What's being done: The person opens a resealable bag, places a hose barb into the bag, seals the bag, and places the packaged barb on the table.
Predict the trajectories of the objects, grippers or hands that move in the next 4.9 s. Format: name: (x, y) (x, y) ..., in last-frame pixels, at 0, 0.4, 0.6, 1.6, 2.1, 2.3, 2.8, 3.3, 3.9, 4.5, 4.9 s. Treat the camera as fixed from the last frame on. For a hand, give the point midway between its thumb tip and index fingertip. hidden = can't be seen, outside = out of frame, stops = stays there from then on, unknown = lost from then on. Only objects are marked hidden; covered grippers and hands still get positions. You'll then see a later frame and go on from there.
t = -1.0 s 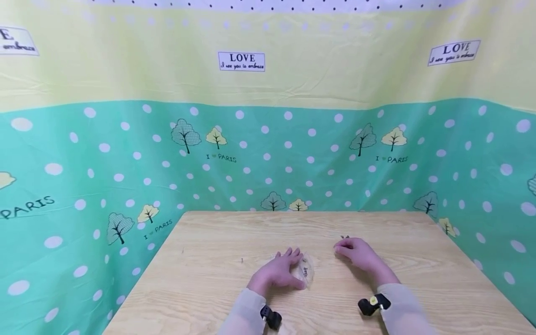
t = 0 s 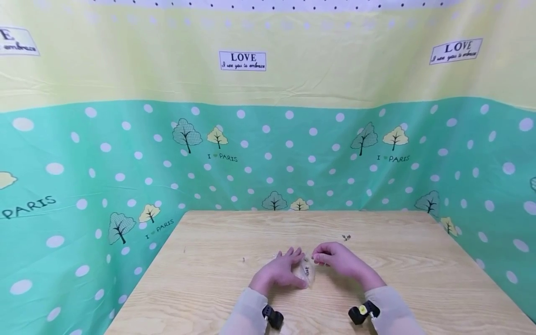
right hand: (312, 260) (313, 261) (312, 262) (307, 264) (307, 264) (307, 263) (308, 262) (341, 247) (353, 240) stops

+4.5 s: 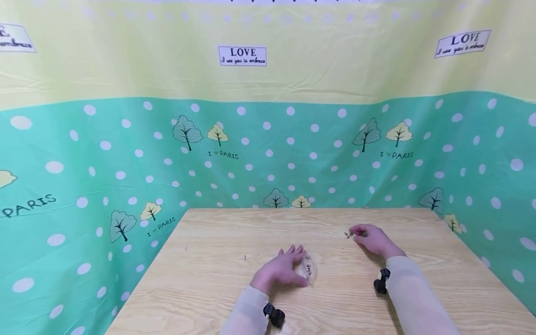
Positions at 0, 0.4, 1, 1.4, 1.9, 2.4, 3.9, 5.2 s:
small metal hose barb: hidden (351, 237) (351, 236) (351, 237) (352, 238) (353, 238) (349, 239) (315, 254)
right hand: (352, 237) (352, 239) (353, 240) (353, 241) (354, 242) (354, 241) (349, 241) (314, 256)

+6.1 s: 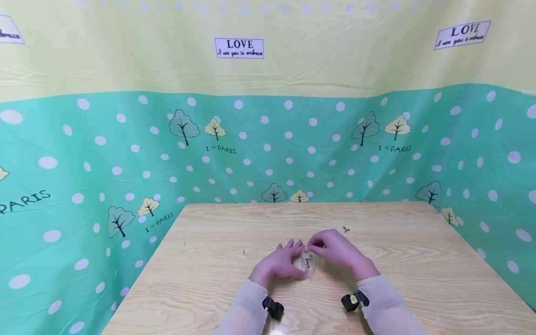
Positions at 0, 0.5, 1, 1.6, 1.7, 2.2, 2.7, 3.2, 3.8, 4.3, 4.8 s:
right hand: (306, 251) (306, 250) (309, 249) (332, 243) (337, 241) (347, 239) (351, 233) (348, 232) (349, 233) stops

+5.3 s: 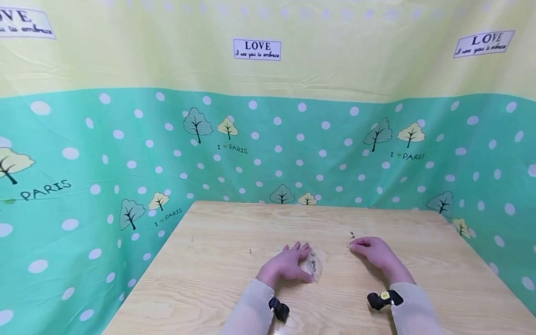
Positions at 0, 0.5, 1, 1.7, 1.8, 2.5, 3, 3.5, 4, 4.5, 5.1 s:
small metal hose barb: (349, 246) (334, 248) (323, 251) (320, 254) (319, 254) (318, 253) (318, 252) (318, 250) hidden hidden hidden
right hand: (351, 248) (333, 250) (323, 255) (320, 257) (319, 256) (319, 255) (319, 254) (319, 253) (321, 250) (330, 249) (354, 243)

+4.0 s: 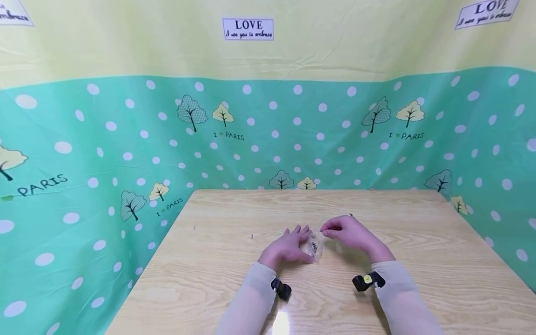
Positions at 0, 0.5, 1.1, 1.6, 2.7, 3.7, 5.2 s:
right hand: (320, 234) (329, 233) (353, 226) (353, 221) (352, 223) (352, 224) (359, 226)

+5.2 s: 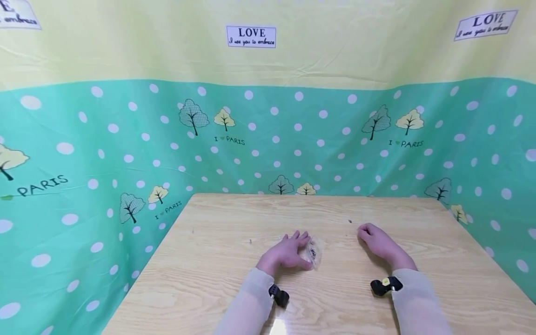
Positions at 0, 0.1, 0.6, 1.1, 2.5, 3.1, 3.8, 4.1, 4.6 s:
small metal hose barb: (360, 230) (360, 230) (359, 229) (343, 232) (312, 240) (312, 239) hidden hidden hidden
right hand: (359, 232) (360, 232) (358, 233) (342, 236) (312, 244) (313, 242) (317, 245) (319, 245) (324, 245)

